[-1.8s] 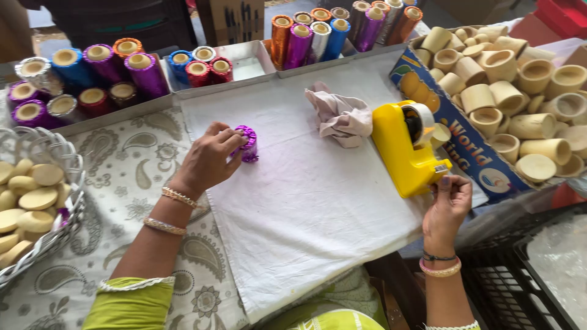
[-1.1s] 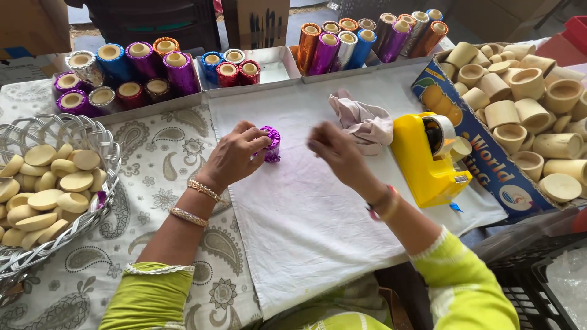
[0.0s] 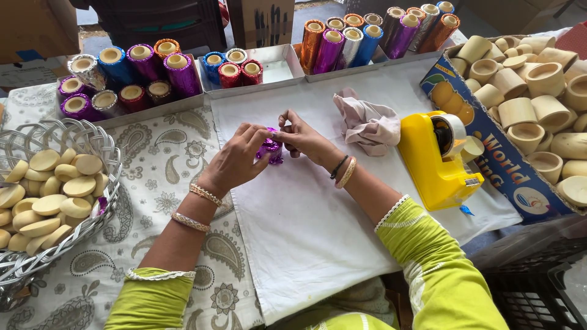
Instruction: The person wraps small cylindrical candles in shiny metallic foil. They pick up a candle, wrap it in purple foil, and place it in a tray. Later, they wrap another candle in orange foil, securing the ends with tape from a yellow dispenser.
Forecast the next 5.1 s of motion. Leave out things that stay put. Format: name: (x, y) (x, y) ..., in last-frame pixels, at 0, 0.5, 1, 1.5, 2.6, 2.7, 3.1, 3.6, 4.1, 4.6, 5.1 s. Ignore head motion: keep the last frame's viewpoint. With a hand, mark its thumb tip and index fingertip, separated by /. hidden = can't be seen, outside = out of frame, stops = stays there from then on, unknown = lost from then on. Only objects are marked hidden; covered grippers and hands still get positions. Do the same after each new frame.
purple foil-wrapped candle: (271, 148) (271, 146) (264, 134) (267, 130) (267, 130) (266, 130) (268, 132) (265, 133) (268, 137) (264, 139) (263, 140)
left hand: (269, 155)/(270, 135) (268, 153)/(265, 139) (260, 129)/(249, 118) (248, 126)/(255, 129) (267, 141)/(259, 121) (266, 141)/(256, 120) (262, 142)/(253, 124) (260, 144)/(261, 133) (259, 152)/(265, 134) (259, 148)/(261, 131) (257, 153)/(260, 129)
right hand: (273, 133)/(281, 126) (285, 121)/(280, 126) (294, 106)/(284, 115) (267, 143)/(270, 108) (279, 131)/(279, 128) (277, 136)/(274, 125) (275, 135)/(274, 121) (265, 150)/(262, 129) (280, 136)/(279, 116) (269, 148)/(269, 134) (270, 142)/(266, 124)

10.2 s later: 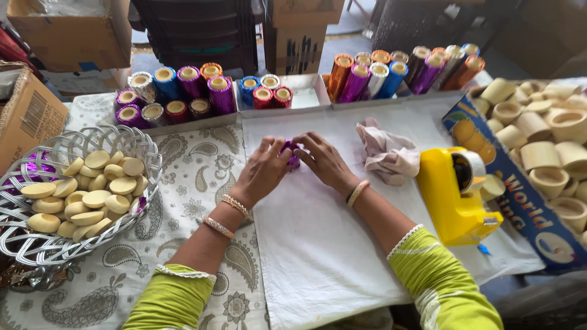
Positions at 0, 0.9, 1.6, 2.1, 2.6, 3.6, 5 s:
left hand: (292, 163)/(287, 154) (286, 162)/(293, 150) (288, 163)/(292, 151) (289, 166)/(294, 153) (281, 167)/(292, 150) (136, 182)/(134, 172) (296, 146)/(294, 130)
right hand: (294, 154)/(293, 144) (294, 146)/(295, 142) (298, 161)/(301, 150) (300, 160)/(304, 153) (297, 158)/(297, 145) (298, 156)/(301, 148) (306, 146)/(301, 144)

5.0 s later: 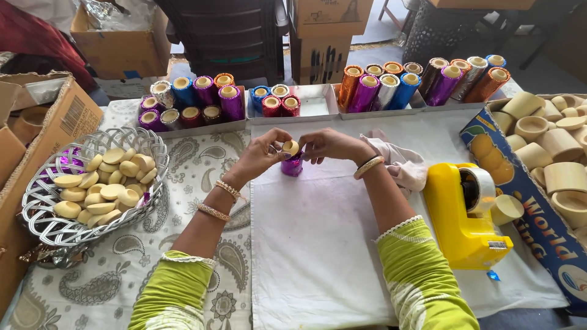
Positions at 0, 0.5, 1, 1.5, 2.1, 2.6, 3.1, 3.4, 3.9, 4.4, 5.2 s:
purple foil-wrapped candle: (292, 164) (294, 164) (294, 163) (294, 164) (296, 164) (294, 161) (301, 145) (318, 93) (303, 95) (301, 97) (301, 101)
small cream round disc: (290, 147) (291, 153) (295, 154) (295, 154) (294, 153) (293, 154) (302, 138) (319, 84) (303, 87) (300, 89) (301, 94)
left hand: (292, 156)/(292, 140) (294, 159)/(294, 145) (294, 158)/(291, 150) (293, 160)/(292, 158) (293, 159)/(296, 155) (297, 174)/(294, 138) (300, 178)/(291, 133) (300, 175)/(293, 136) (300, 174)/(296, 137) (301, 173)/(298, 138) (307, 170)/(300, 143)
right hand: (303, 156)/(299, 153) (300, 146)/(298, 144) (299, 146)/(299, 145) (298, 150)/(299, 146) (301, 150)/(303, 146) (302, 159)/(300, 145) (304, 155)/(302, 132) (318, 100)/(324, 81) (308, 98)/(309, 82) (313, 88)/(309, 86) (403, 105)/(407, 92)

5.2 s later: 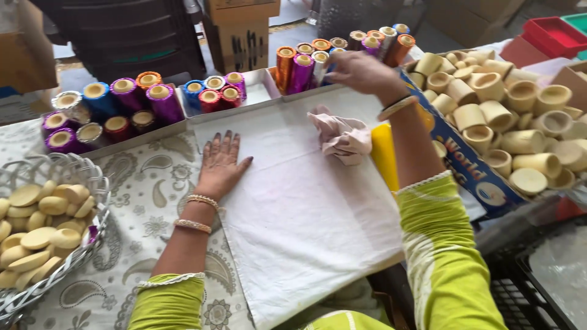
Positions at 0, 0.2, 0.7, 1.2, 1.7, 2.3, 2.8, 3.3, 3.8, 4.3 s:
bare cream cylindrical candle: hidden hidden hidden (326, 120) (253, 125) (265, 147) (270, 135) (279, 144) (262, 148) (256, 172)
pale pink cloth rag: (341, 136) (341, 136) (341, 136) (341, 136) (340, 110) (244, 147) (277, 129) (269, 191) (314, 147) (305, 157)
left hand: (250, 158)/(236, 133) (247, 153)/(232, 129) (273, 145)/(258, 120) (294, 162)/(280, 119) (270, 136)/(249, 117) (280, 157)/(277, 141) (290, 142)/(266, 111) (295, 155)/(278, 124) (276, 161)/(263, 132) (250, 214)/(238, 199)
right hand: (327, 77)/(327, 65) (408, 69)/(417, 55) unknown

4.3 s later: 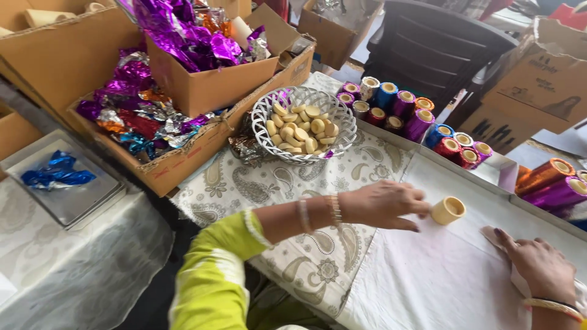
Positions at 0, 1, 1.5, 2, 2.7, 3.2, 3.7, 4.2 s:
pale pink cloth rag: (504, 249) (581, 282) stops
orange and silver foil sheet: (110, 122) (112, 118) (97, 103) (141, 109) (461, 202) (463, 196) (446, 180) (468, 175)
left hand: (417, 234)/(419, 217) (102, 106)/(101, 102) (81, 79)/(78, 75) (105, 66)/(121, 72) (464, 178)/(462, 168) (448, 188)/(449, 183) (437, 161)/(431, 153) (455, 183)/(462, 168)

